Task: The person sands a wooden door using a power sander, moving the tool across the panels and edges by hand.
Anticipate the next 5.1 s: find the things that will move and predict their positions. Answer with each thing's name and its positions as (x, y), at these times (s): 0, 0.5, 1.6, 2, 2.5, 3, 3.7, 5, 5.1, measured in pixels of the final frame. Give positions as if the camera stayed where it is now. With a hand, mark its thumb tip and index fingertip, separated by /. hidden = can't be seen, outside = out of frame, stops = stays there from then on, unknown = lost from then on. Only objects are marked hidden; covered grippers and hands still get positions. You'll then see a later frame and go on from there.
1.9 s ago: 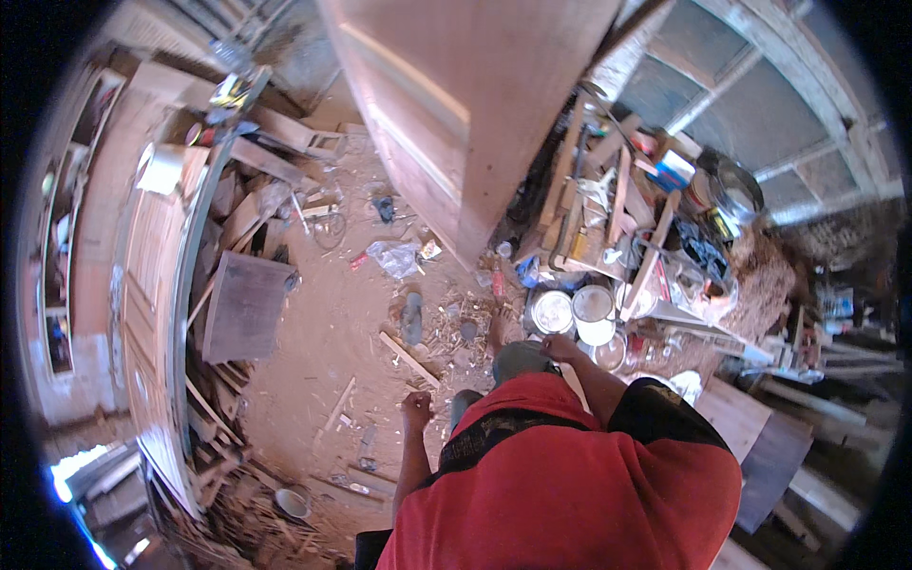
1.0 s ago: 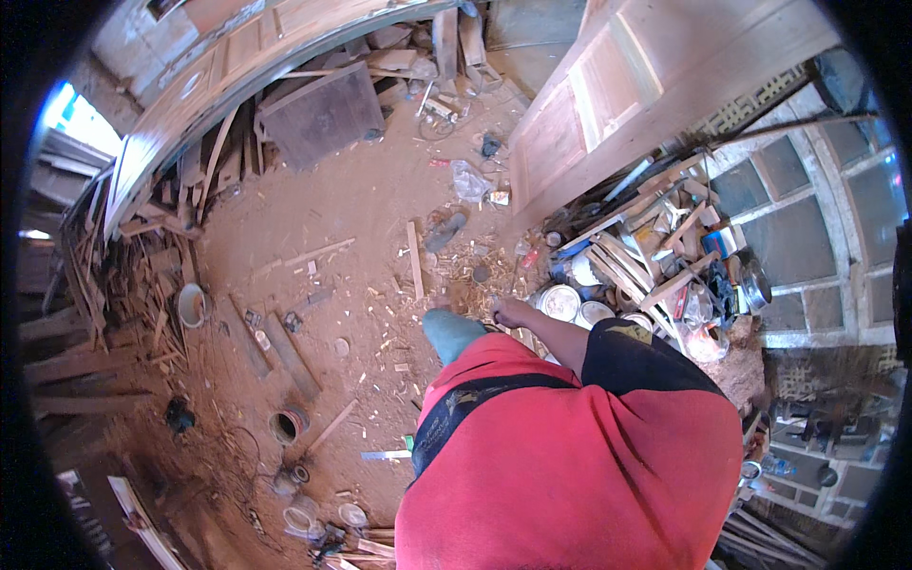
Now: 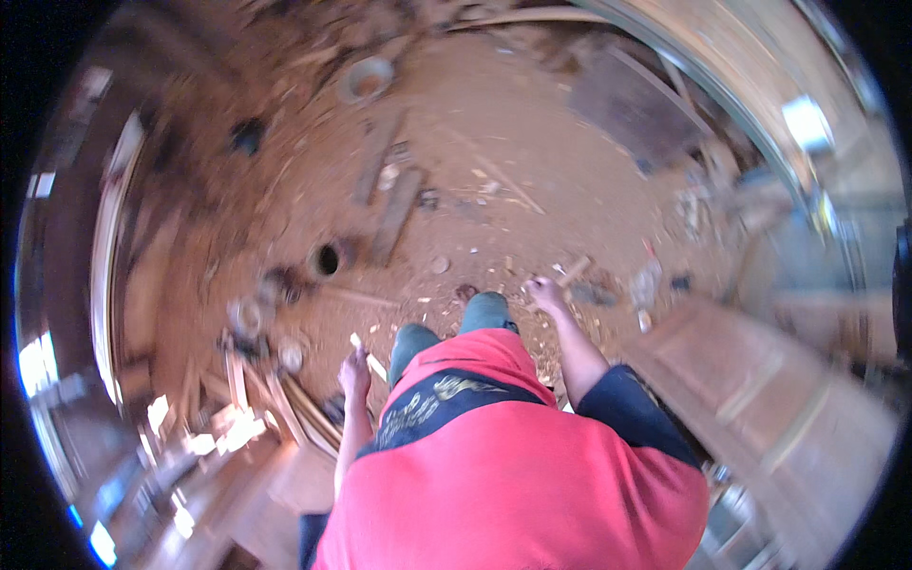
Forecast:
left hand: (361, 349)/(365, 351) (356, 372)/(353, 376) (244, 246)/(249, 249) (246, 267)/(251, 273) (197, 257)/(203, 261) (147, 270)/(149, 270) stops
right hand: (527, 281)/(531, 286) (492, 259)/(497, 263) (313, 143)/(321, 142) (246, 132)/(252, 132) (183, 157)/(188, 155) (171, 165)/(175, 163) (165, 132)/(166, 125) (134, 153)/(134, 156) (135, 160)/(137, 162)

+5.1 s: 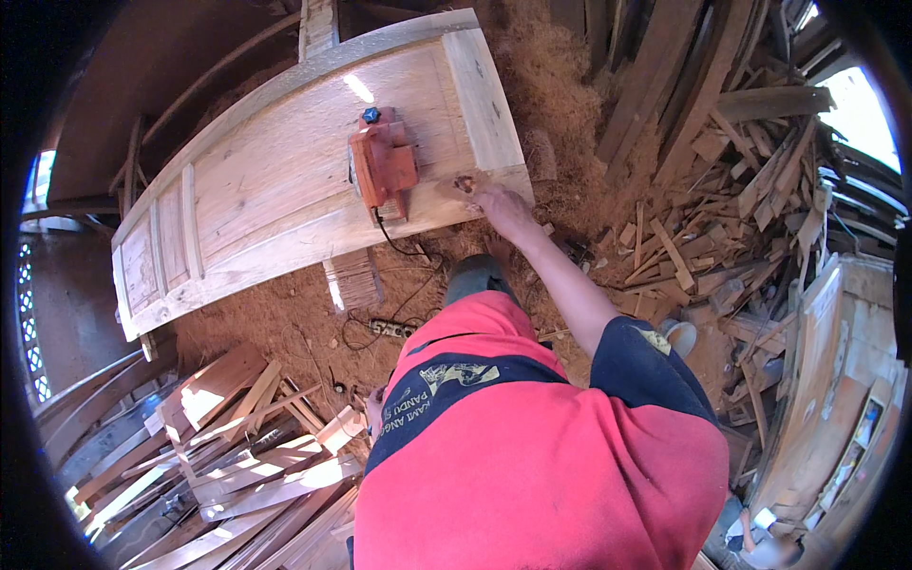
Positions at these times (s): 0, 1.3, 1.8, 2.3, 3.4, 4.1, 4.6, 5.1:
orange electric planer with blue knob: (382, 161) (382, 161) (382, 161) (382, 161) (484, 137) (530, 191) (467, 204) (428, 209)
black power cord: (398, 248) (398, 248) (398, 248) (398, 248) (537, 241) (545, 303) (536, 326) (536, 384)
left hand: (388, 388)/(388, 385) (379, 383)/(379, 381) (387, 383)/(387, 382) (441, 373)/(442, 372) (516, 286)/(505, 279) (541, 381)/(532, 380) (542, 403)/(529, 398) (543, 402)/(531, 402)
right hand: (486, 203)/(480, 202) (557, 175)/(557, 172) (398, 200)/(400, 191) (423, 202)/(430, 195) (499, 116)/(504, 121) (546, 181)/(563, 190) (474, 200)/(489, 203) (417, 205)/(423, 209)

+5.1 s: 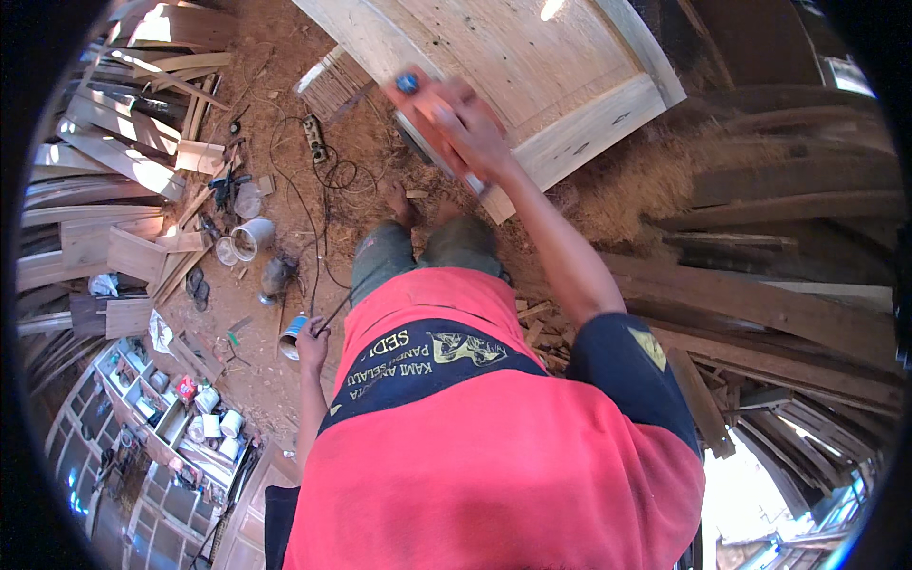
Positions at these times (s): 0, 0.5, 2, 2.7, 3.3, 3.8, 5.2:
orange electric planer with blue knob: (440, 125) (502, 204) (525, 237) (445, 130) (368, 54) outside (386, 55)
black power cord: (339, 308) (407, 276) (411, 282) (380, 264) (363, 210) (340, 153) (374, 206)
left hand: (327, 328)/(321, 316) (330, 305)/(327, 289) (341, 296)/(335, 281) (331, 318)/(323, 310) (317, 286)/(311, 282) (270, 215)/(270, 216) (218, 217)/(239, 215)
right hand: (439, 114)/(439, 119) (518, 225)/(517, 237) (540, 267)/(535, 265) (436, 131)/(446, 149) (348, 43)/(365, 63) outside (383, 34)/(396, 65)

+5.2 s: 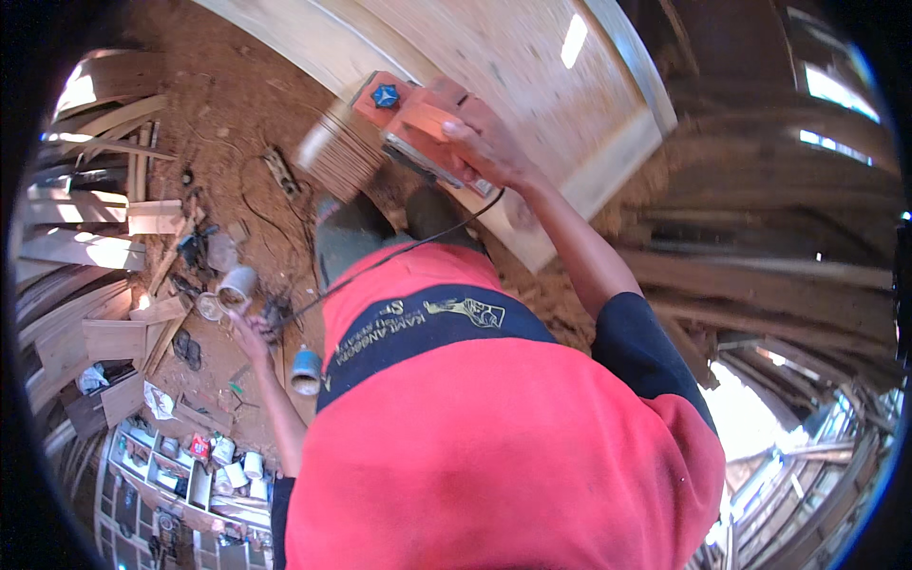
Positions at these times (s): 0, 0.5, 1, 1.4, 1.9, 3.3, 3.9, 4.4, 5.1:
orange electric planer with blue knob: (430, 130) (571, 275) (525, 221) (523, 216) (561, 260) (489, 180) (558, 281) (520, 234) (389, 116)
black power cord: (392, 256) (466, 310) (416, 296) (379, 322) (457, 292) (345, 337) (449, 304) (401, 302) (376, 246)
left hand: (232, 313)/(249, 300) (370, 314)/(376, 305) (327, 346)/(336, 337) (314, 347)/(327, 337) (342, 325)/(353, 315) (291, 347)/(307, 337) (343, 323)/(354, 319) (329, 363)/(339, 357) (319, 356)/(335, 350)
right hand: (451, 123)/(454, 150) (598, 290)/(589, 300) (547, 220)/(537, 225) (545, 212)/(523, 209) (584, 276)/(578, 282) (505, 168)/(485, 156) (576, 301)/(567, 306) (527, 238)/(515, 244) (382, 93)/(388, 119)

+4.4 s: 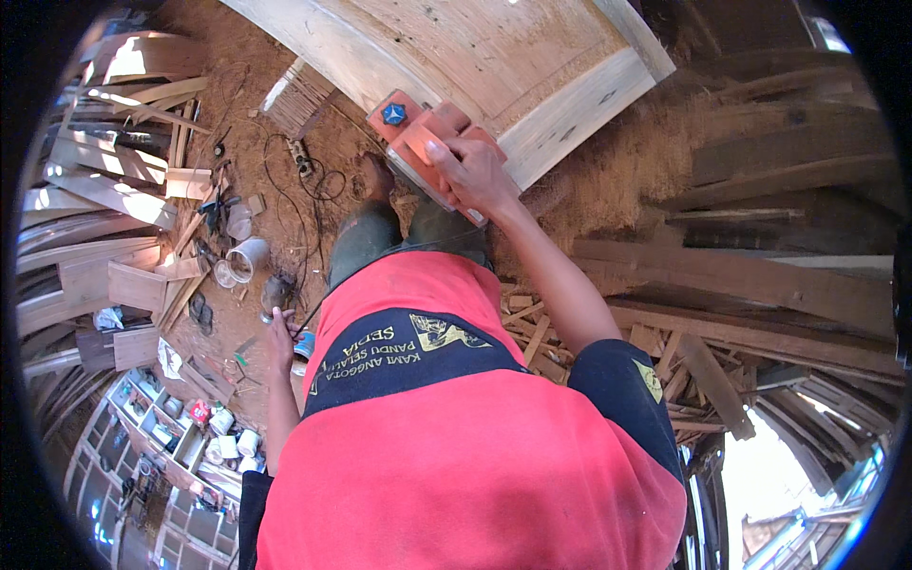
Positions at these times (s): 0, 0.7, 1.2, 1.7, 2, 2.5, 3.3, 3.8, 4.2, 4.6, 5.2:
orange electric planer with blue knob: (433, 150) (313, 53) (238, 10) outside outside outside hidden hidden hidden hidden hidden
black power cord: (363, 265) (345, 205) (287, 157) (259, 126) (251, 107) (222, 80) (193, 47) (179, 30) (170, 17) (156, 13) (144, 29)
left hand: (273, 308)/(293, 310) (270, 302)/(294, 305) (211, 250)/(237, 255) (184, 229)/(209, 232) (181, 214)/(204, 217) (159, 166)/(180, 171) (138, 128)/(159, 129) (130, 100)/(148, 99) (124, 79)/(139, 78) (115, 66)/(130, 64) (116, 64)/(130, 63)
right hand: (431, 146)/(440, 170) (302, 33)/(316, 58) outside/(244, 13) outside outside unknown

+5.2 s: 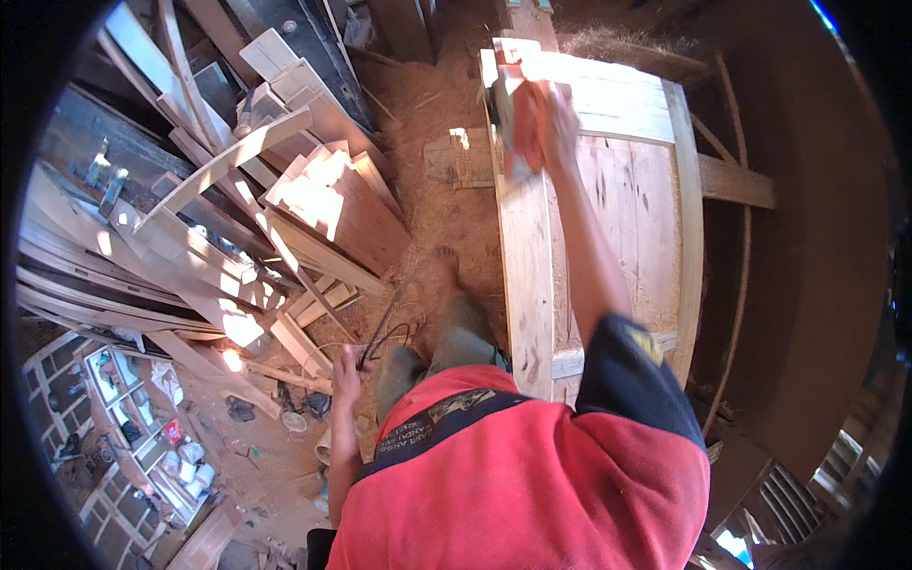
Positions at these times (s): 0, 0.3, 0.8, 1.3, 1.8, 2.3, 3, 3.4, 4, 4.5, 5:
orange electric planer with blue knob: (524, 114) (577, 410) (552, 503) (522, 544) (517, 559) (519, 547) (525, 526) (529, 497) (532, 447) (537, 391) (537, 296)
black power cord: (403, 288) (531, 431) (458, 506) (469, 559) outside outside (450, 516) (445, 491) (432, 445) (432, 406) (420, 360)
left hand: (351, 345)/(367, 350) (387, 384)/(390, 386) (380, 472)/(390, 464) (447, 548)/(448, 537) outside/(474, 566) (458, 565)/(457, 551) (402, 511)/(397, 500) (386, 488)/(382, 481) (363, 432)/(362, 428) (354, 405)/(355, 406) (351, 381)/(357, 385)
right hand: (550, 88)/(537, 100) (607, 401)/(595, 390) (565, 512)/(551, 511) (527, 555)/(520, 552) outside/(515, 567) (522, 558)/(517, 552) (529, 531)/(525, 530) (531, 502)/(528, 500) (536, 453)/(531, 453) (537, 393)/(533, 391) (541, 289)/(531, 295)

